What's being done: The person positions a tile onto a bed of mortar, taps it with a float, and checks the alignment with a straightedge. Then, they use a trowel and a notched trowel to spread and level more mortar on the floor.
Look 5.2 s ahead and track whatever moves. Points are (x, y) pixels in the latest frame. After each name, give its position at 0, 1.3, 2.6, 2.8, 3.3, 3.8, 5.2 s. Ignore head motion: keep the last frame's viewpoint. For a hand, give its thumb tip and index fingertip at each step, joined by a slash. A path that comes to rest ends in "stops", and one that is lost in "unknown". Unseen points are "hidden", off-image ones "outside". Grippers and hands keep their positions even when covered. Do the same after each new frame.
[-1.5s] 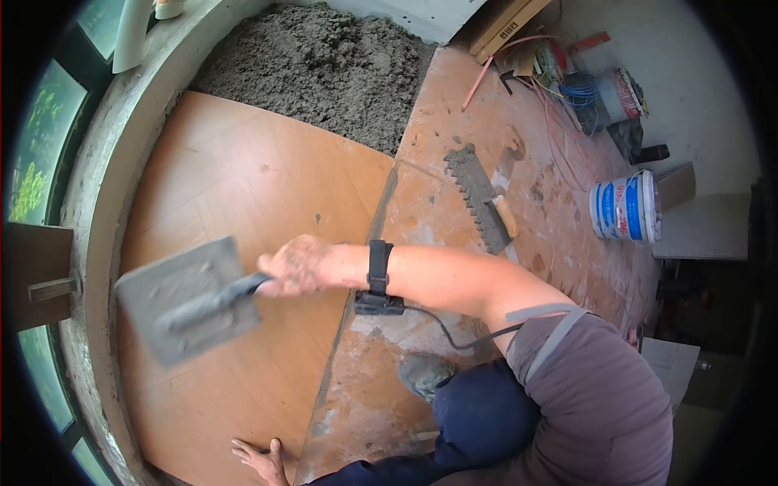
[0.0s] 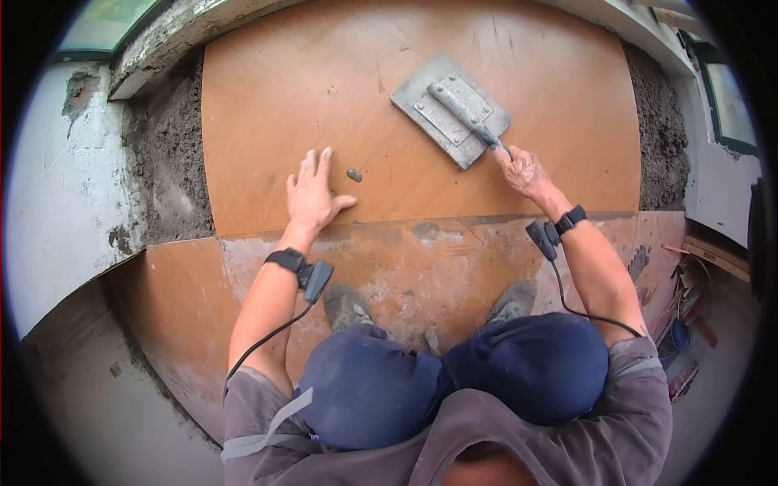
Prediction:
grey tapping float with black handle: (453, 112) (480, 153) (476, 45) (474, 49) (504, 125) stops
left hand: (351, 201)/(325, 149) (321, 225)/(296, 173) (324, 232)/(295, 176) (323, 231)/(294, 175) (371, 42)/(351, 17) outside outside
right hand: (496, 149)/(508, 161) (522, 197)/(530, 198) (498, 90)/(501, 112) (502, 95)/(501, 125) (559, 195)/(557, 198) (579, 350)/(572, 355) (493, 370)/(487, 372)

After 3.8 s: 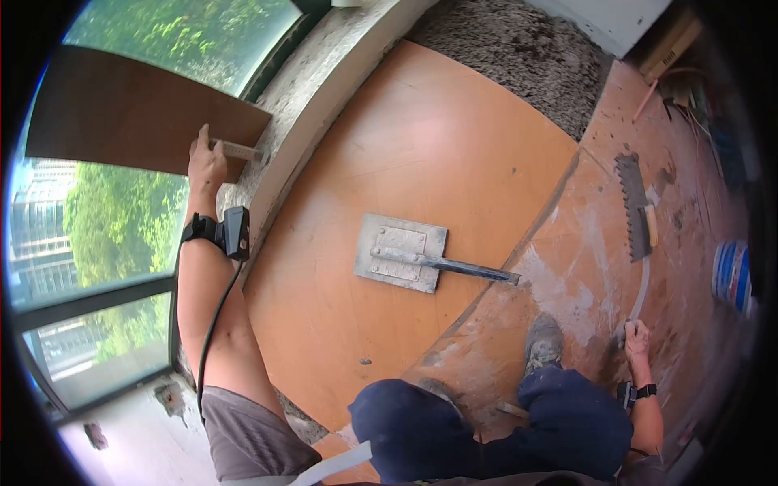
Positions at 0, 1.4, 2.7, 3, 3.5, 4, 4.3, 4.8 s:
small ruler gauge with round base: (241, 152) (311, 155) (318, 135) stops
left hand: (219, 142)/(205, 125) (297, 144)/(296, 138) (304, 121)/(300, 115) (305, 120)/(301, 115) (301, 123)/(292, 112) (379, 328)/(351, 283) stops
right hand: (629, 322)/(628, 329) (569, 393)/(567, 396) (563, 387)/(561, 390) (566, 378)/(564, 380) (571, 367)/(570, 370) (483, 279)/(490, 268) (445, 278)/(457, 280) (456, 273)/(469, 268)

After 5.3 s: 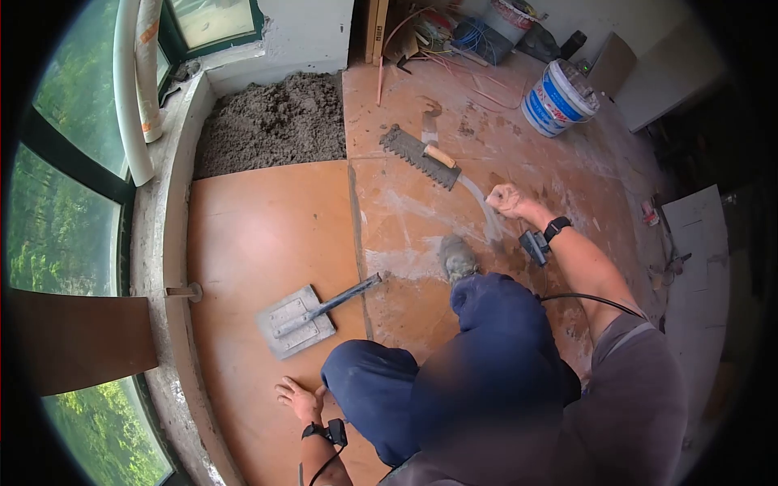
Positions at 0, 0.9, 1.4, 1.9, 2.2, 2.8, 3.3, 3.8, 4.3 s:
notched trowel with wooden handle: (422, 157) (449, 144) (405, 119) (381, 85) (322, 70) (256, 93) (256, 79) (261, 77) (308, 81)
left hand: (321, 393)/(283, 379) (264, 280)/(247, 286) (296, 228)/(255, 226) (295, 226)/(251, 226) (292, 227)/(249, 227) (294, 226)/(250, 229) (298, 232)/(256, 232) (273, 242)/(244, 244) (262, 273)/(247, 288)
right hand: (487, 205)/(492, 203) (463, 142)/(469, 144) (408, 106)/(412, 109) (391, 74)/(396, 74) (327, 74)/(330, 70) (233, 84)/(239, 83) (259, 87)/(258, 86) (277, 77)/(272, 77) (322, 84)/(320, 82)

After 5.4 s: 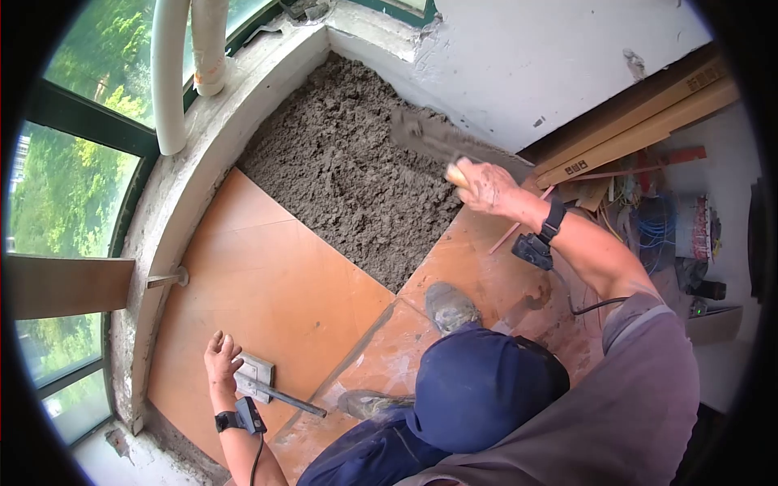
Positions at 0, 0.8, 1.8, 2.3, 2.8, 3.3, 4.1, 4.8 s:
notched trowel with wooden handle: (456, 149) (428, 158) (459, 240) (441, 258) (420, 126) (379, 114) (321, 103) (287, 143)
left hand: (229, 337)/(220, 334) (229, 338)/(220, 334) (237, 321)/(230, 316) (247, 293)/(237, 288) (241, 305)/(232, 300) (223, 332)/(217, 328) (291, 442)/(287, 441) (300, 444)/(297, 442)
right hand: (461, 192)/(458, 177) (390, 166)/(392, 181) (478, 257)/(474, 249) (467, 259)/(465, 253) (428, 153)/(435, 143) (370, 140)/(376, 136) (333, 133)/(333, 123) (289, 176)/(294, 164)

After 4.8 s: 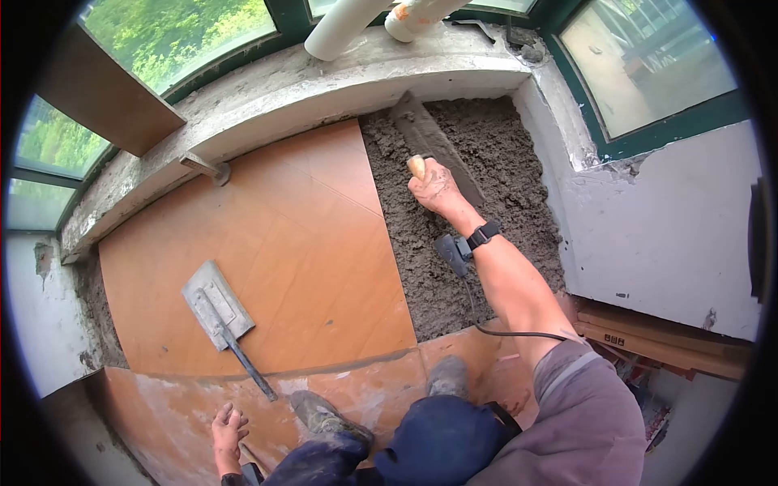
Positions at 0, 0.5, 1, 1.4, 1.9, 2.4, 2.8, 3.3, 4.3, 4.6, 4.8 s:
notched trowel with wooden handle: (435, 148) (425, 160) (471, 255) (479, 317) (469, 329) (492, 320) (505, 285) (512, 235) (491, 177) (534, 187) (560, 230)
left hand: (235, 413)/(229, 406) (237, 413)/(231, 405) (233, 401)/(229, 393) (221, 364)/(218, 354) (218, 369)/(218, 358) (216, 364)/(217, 355) (219, 362)/(218, 353) (224, 384)/(219, 376) (232, 410)/(224, 398) (248, 424)/(240, 423) (247, 426)/(242, 424)
right hand: (415, 179)/(423, 170) (402, 182)/(413, 181) (458, 291)/(467, 280) (468, 350)/(474, 337) (461, 358)/(469, 358) (485, 353)/(488, 341) (487, 305)/(493, 306) (500, 255)/(503, 254) (476, 200)/(478, 202) (519, 208)/(520, 204) (546, 256)/(552, 250)

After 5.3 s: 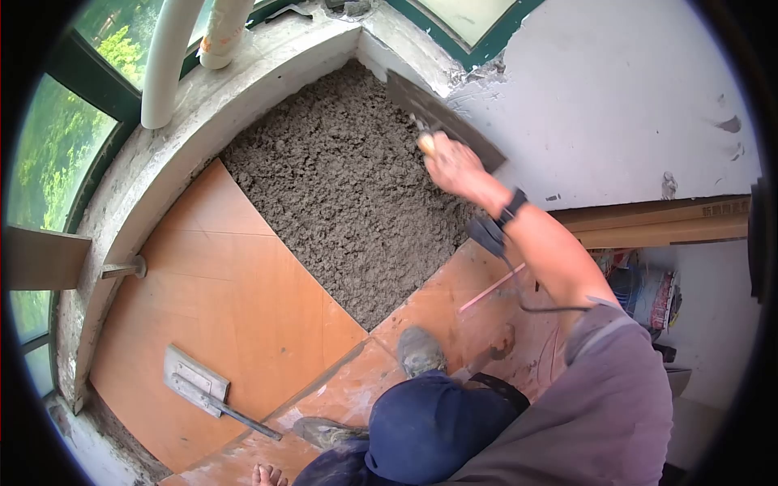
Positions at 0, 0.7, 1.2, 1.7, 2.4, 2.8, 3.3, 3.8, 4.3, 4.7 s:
notched trowel with wooden handle: (444, 122) (461, 148) (448, 136) (299, 165) (319, 136) (320, 132) (427, 150) (485, 273) (453, 278) (430, 278)
left hand: (263, 467)/(258, 464) (274, 471)/(270, 467) (245, 458)/(236, 452) (284, 474)/(268, 462) (289, 483)/(270, 470) (270, 451)/(254, 442) (269, 471)/(263, 467) (234, 432)/(226, 425) (253, 444)/(245, 438) (251, 439)/(243, 431)
right hand: (431, 159)/(439, 149) (446, 185)/(455, 177) (429, 169)/(436, 163) (285, 195)/(296, 190) (309, 130)/(319, 139) (310, 148)/(321, 148) (430, 133)/(446, 151) (498, 282)/(497, 287) (472, 294)/(472, 289) (459, 298)/(459, 283)

